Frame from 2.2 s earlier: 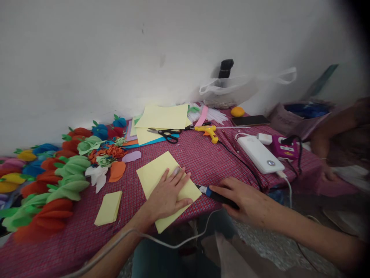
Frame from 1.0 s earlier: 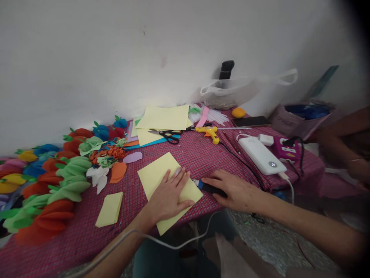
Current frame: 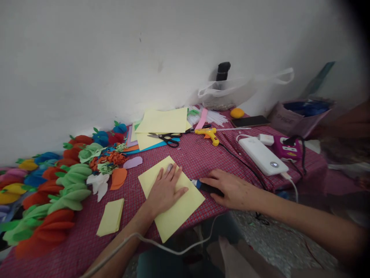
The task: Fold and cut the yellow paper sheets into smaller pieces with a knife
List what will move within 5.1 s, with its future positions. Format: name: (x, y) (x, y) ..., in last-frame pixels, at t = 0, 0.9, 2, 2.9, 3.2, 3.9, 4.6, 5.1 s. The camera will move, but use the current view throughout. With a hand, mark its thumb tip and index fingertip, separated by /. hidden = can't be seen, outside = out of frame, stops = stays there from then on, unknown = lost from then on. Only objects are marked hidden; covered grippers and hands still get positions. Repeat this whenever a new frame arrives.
blue and black utility knife: (205, 187) (198, 180) (197, 175) (193, 170) (191, 170) (188, 167) (187, 164) (186, 162)
left hand: (186, 189)/(183, 169) (187, 190)/(182, 168) (183, 185)/(179, 165) (177, 175)/(173, 160) (177, 175)/(173, 160) unknown
right hand: (214, 194)/(200, 182) (207, 185)/(194, 176) (206, 180)/(194, 170) (200, 177)/(190, 168) (199, 176)/(189, 167) (196, 173)/(187, 164) (193, 169)/(186, 162) (191, 167)/(184, 160)

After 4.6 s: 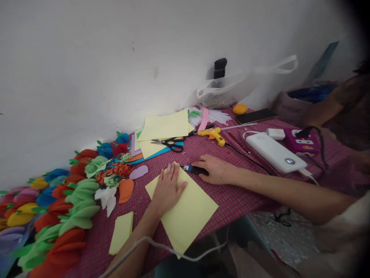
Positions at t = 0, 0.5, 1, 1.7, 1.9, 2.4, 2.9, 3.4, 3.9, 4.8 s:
blue and black utility knife: (195, 170) (192, 168) (189, 166) (193, 160) (199, 150) stops
folded yellow paper sheet: (182, 206) (182, 206) (182, 206) (182, 206) (182, 206) (182, 206) (182, 206) (169, 217) (182, 208) (183, 204)
yellow paper half sheet: hidden hidden hidden hidden hidden hidden hidden (201, 203) (175, 151) (162, 152)
right hand: (201, 174)/(192, 167) (199, 172)/(191, 165) (195, 171)/(189, 165) (201, 165)/(194, 156) (205, 155)/(200, 148) (181, 168)/(176, 161) (176, 173)/(173, 171) (198, 168)/(198, 167) (186, 133)/(186, 133) (174, 168)/(172, 161)

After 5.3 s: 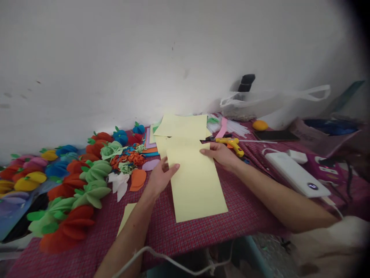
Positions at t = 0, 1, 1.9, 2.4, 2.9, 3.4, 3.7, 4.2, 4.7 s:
folded yellow paper sheet: (195, 180) (200, 181) (196, 184) (200, 186) stops
left hand: (179, 165)/(173, 159) (182, 171)/(182, 166) (179, 176)/(180, 175) (187, 176)/(191, 166) (206, 192)/(205, 171) (191, 177)/(190, 168) (197, 181)/(196, 169) (199, 183)/(198, 168) (202, 187)/(200, 172)
right hand: (201, 151)/(198, 150) (206, 163)/(199, 162) (214, 172)/(201, 169) (210, 173)/(202, 174) (206, 174)/(199, 170) (203, 168)/(201, 169) stops

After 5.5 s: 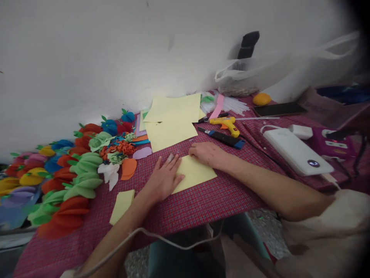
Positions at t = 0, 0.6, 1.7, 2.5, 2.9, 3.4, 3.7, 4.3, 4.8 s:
left hand: (183, 177)/(183, 160) (176, 173)/(176, 158) (190, 174)/(189, 158) (174, 192)/(180, 176) stops
right hand: (193, 154)/(194, 157) (193, 154)/(194, 157) (192, 154)/(192, 156) (190, 156)/(189, 158) (172, 193)/(165, 172) (170, 194)/(164, 168) (185, 187)/(178, 159) (210, 176)/(198, 164) (228, 190)/(211, 176)

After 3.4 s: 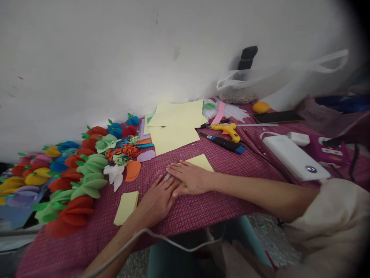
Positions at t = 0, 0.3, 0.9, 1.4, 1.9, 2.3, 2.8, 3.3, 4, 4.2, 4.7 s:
folded yellow paper sheet: (190, 173) (190, 174) (191, 175) (192, 175) (192, 175) (192, 175) (190, 180) (189, 186) (200, 180) (193, 189) (188, 200)
right hand: (174, 195)/(167, 170) (188, 189)/(181, 162) (212, 179)/(200, 168) (229, 192)/(213, 179) (221, 178)/(213, 175) (192, 156)/(198, 156) (190, 162)/(192, 161) (191, 171)/(193, 171) (207, 163)/(208, 164) (202, 171)/(203, 172) (214, 172)/(209, 174)

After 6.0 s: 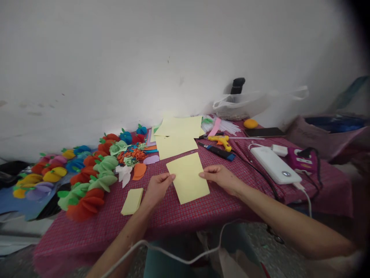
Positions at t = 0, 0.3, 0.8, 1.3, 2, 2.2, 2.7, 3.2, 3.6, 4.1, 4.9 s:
blue and black utility knife: (217, 151) (217, 151) (217, 151) (217, 151) (217, 151) (217, 151) (217, 151) (217, 151) (217, 151) (210, 148) (242, 233)
folded yellow paper sheet: (188, 178) (190, 181) (191, 187) (193, 190) (191, 184) stops
left hand: (176, 176)/(179, 179) (177, 174)/(180, 177) (177, 172)/(179, 175) (178, 172)/(180, 177) (175, 171)/(174, 165) (179, 178)/(181, 168) (193, 176)/(198, 169) (207, 184)/(206, 168) (205, 174)/(199, 159) (196, 199)/(200, 180) (201, 191)/(205, 180)
right hand: (201, 175)/(201, 179) (201, 173)/(205, 181) (202, 178)/(207, 185) (201, 169)/(204, 175) (196, 162)/(198, 166) (195, 162)/(196, 166) (204, 185)/(197, 175) (209, 218)/(200, 190) (217, 243)/(204, 207) (215, 156)/(213, 148) (257, 246)/(232, 215)

